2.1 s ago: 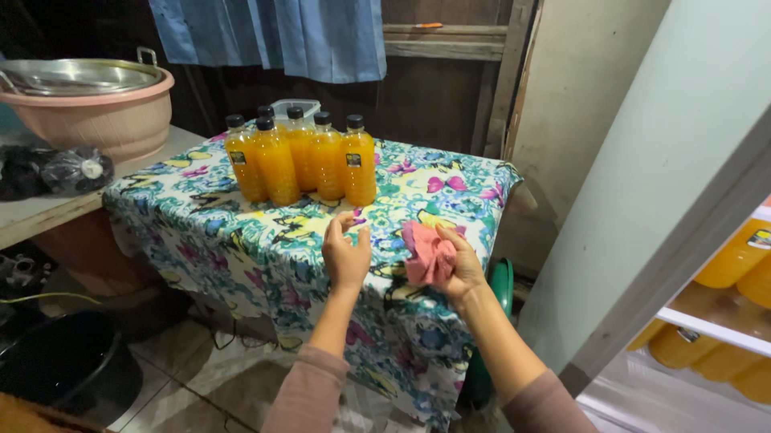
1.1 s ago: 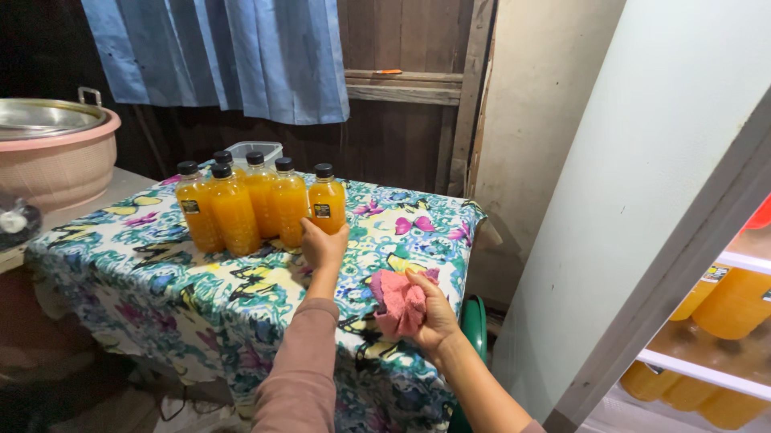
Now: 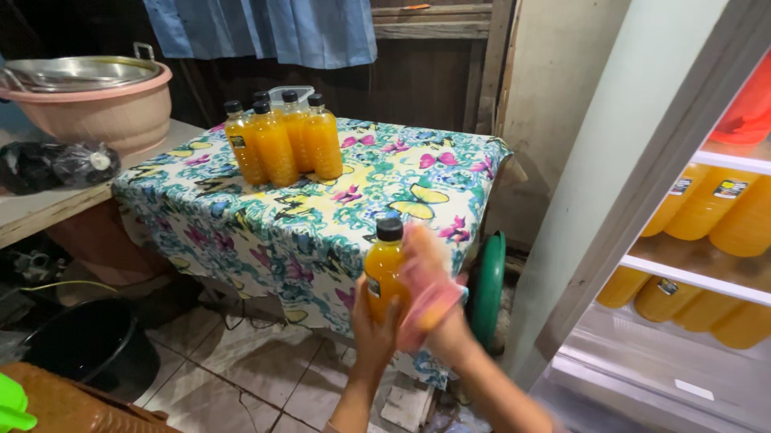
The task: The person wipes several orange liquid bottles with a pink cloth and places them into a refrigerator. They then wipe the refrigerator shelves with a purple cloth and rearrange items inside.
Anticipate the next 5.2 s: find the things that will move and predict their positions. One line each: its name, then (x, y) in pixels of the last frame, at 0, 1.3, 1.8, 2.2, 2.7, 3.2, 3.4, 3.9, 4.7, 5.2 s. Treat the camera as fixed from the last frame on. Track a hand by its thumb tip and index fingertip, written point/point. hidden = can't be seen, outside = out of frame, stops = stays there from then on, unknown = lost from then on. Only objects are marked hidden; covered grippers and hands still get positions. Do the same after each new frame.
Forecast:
pink cloth: (425, 295) (498, 333) (457, 383) (474, 370) (549, 407) outside outside outside outside hidden
orange juice bottle with black cap: (387, 277) (464, 372) (420, 327) (448, 329) (529, 346) (725, 415) outside outside outside outside
left hand: (402, 301)/(385, 274) (481, 397)/(465, 335) (428, 342)/(411, 310) (467, 356)/(436, 318) (512, 388)/(499, 339) (666, 432)/(656, 366) (669, 397)/(652, 361) (607, 431)/(622, 372) outside/(617, 377) outside/(601, 384)
right hand: (431, 273)/(422, 234) (474, 296)/(464, 308) (467, 344)/(449, 331) (479, 344)/(460, 334) (516, 421)/(548, 341) outside/(715, 401) outside (770, 391)/outside (768, 334)/outside (758, 317)/outside

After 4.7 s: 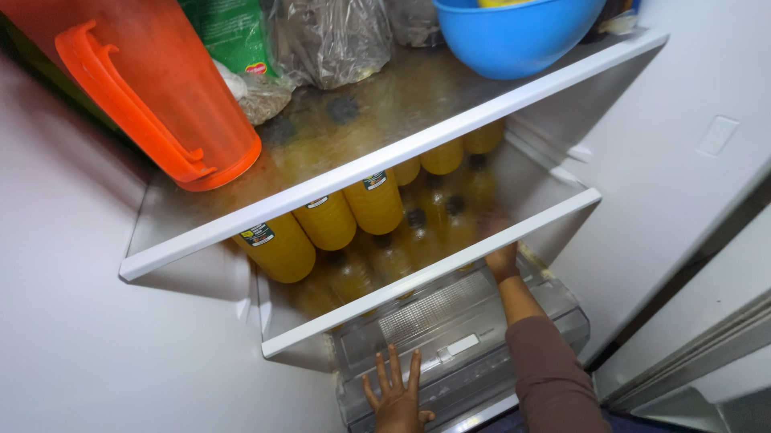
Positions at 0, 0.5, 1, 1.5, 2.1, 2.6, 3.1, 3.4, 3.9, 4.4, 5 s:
pink cloth: (493, 226) hidden hidden hidden (428, 359) (396, 403) outside outside outside outside outside
left hand: (433, 421)/(415, 353) (436, 422)/(414, 361) (439, 403)/(418, 357) (429, 391)/(418, 349) (430, 369)/(420, 344) (409, 391)/(398, 372) outside outside outside outside outside
right hand: (476, 231)/(498, 212) (464, 219)/(482, 202) (466, 217)/(482, 202) (464, 224)/(478, 207) (405, 337)/(409, 315) (372, 392)/(372, 369) outside outside outside outside outside

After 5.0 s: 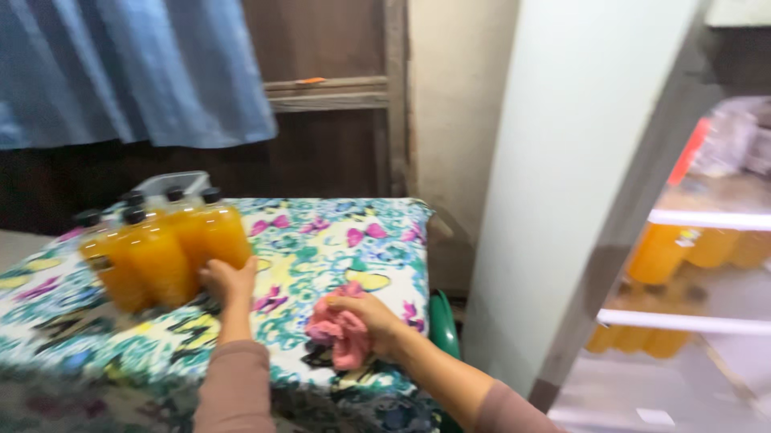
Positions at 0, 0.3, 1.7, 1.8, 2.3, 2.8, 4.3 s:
pink cloth: (340, 326) (340, 330) outside outside outside outside outside
orange juice bottle with black cap: (224, 238) (236, 242) outside outside outside outside outside
left hand: (254, 258)/(218, 264) (263, 267)/(218, 259) outside outside outside outside outside
right hand: (331, 302)/(325, 310) (329, 301)/(326, 311) outside/(364, 399) outside outside outside outside

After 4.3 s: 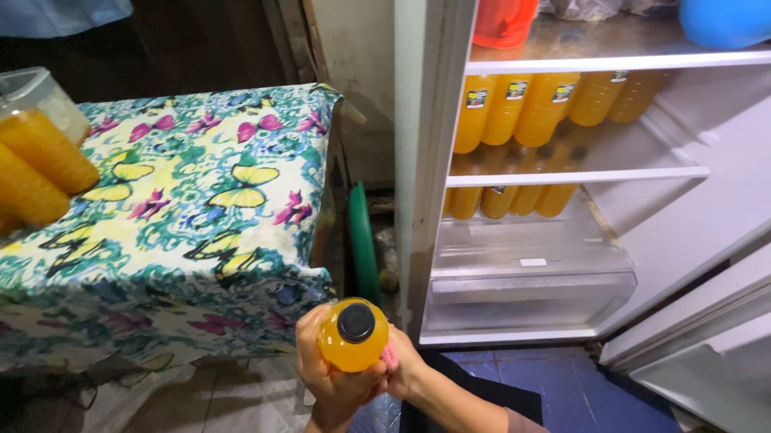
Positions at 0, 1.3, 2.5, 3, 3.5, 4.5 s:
pink cloth: (389, 358) (571, 294) (572, 216) (572, 219) (572, 222) (352, 286)
orange juice bottle with black cap: (354, 337) (562, 275) (586, 187) (586, 179) hidden hidden
left hand: (386, 368)/(329, 314) (516, 284)/(495, 249) (479, 305)/(469, 250) (481, 308)/(470, 254) (478, 310)/(468, 253) (313, 321)/(313, 310)
right hand: (375, 313)/(358, 323) (540, 284)/(583, 257) (573, 204)/(584, 201) (570, 204)/(573, 204) (571, 213)/(580, 206) (355, 273)/(341, 257)

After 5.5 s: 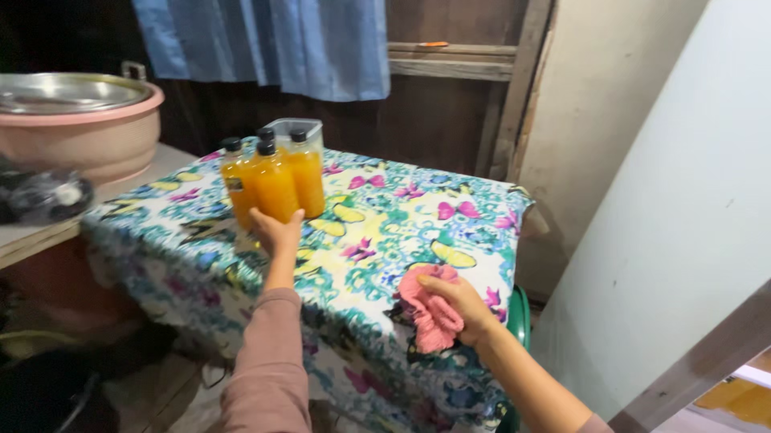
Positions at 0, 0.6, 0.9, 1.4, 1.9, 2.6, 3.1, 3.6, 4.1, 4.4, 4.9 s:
pink cloth: (430, 307) (420, 306) (426, 295) (484, 370) outside outside outside outside outside outside outside
orange juice bottle with black cap: (275, 189) (298, 203) (351, 252) (445, 373) outside outside outside outside outside outside outside
left hand: (299, 210)/(252, 207) (323, 231)/(296, 223) (374, 284)/(342, 261) outside/(451, 379) outside outside outside outside outside outside outside
right hand: (428, 277)/(420, 280) (416, 278)/(408, 280) (434, 261)/(428, 278) (443, 419)/(497, 340) outside/(520, 416) outside/(561, 421) outside outside/(553, 407) outside outside outside

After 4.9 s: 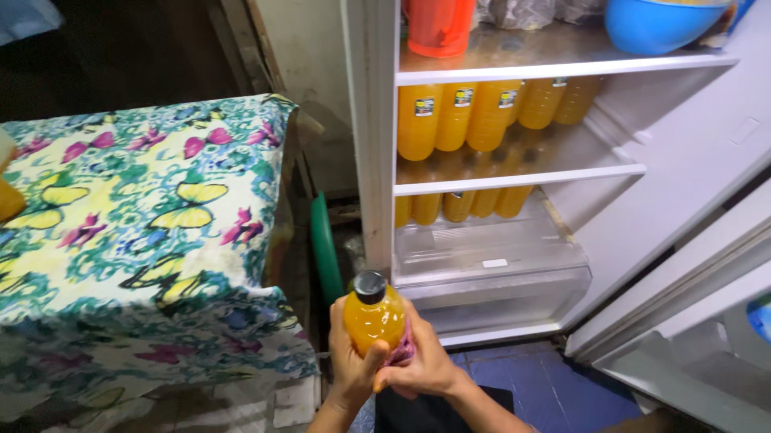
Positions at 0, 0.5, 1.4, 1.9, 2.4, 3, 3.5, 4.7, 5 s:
pink cloth: (402, 344) (507, 304) (557, 221) (545, 216) (549, 216) (505, 309) (341, 290) (96, 248) (76, 250)
orange juice bottle with black cap: (373, 316) (492, 283) (559, 204) (552, 187) (552, 187) (552, 187) hidden hidden hidden
left hand: (384, 349)/(365, 297) (475, 290)/(459, 252) (442, 312)/(433, 267) (440, 310)/(433, 265) (442, 313)/(434, 267) (436, 326)/(437, 285) (274, 339)/(267, 329) outside outside
right hand: (374, 383)/(384, 286) (474, 298)/(507, 261) (535, 208)/(579, 198) (536, 205)/(551, 202) (542, 207)/(554, 201) (501, 255)/(499, 255) (338, 263)/(324, 261) (95, 202)/(91, 222) (78, 200)/(92, 236)

